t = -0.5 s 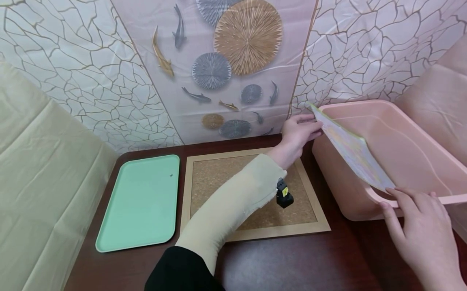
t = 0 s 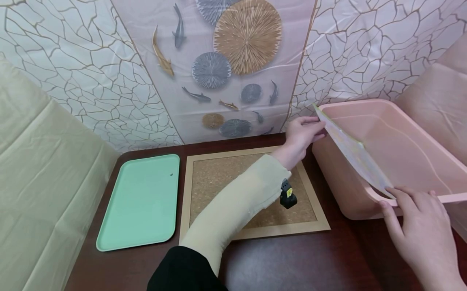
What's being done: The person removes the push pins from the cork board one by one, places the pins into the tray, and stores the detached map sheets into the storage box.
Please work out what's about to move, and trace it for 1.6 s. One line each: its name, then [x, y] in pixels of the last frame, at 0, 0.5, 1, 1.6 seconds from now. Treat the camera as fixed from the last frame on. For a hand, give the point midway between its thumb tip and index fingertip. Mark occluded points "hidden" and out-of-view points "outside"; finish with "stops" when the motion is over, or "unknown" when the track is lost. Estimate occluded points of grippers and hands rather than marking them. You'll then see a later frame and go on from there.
colorful map sheet: [355, 155] [356, 156] [365, 165] [365, 165]

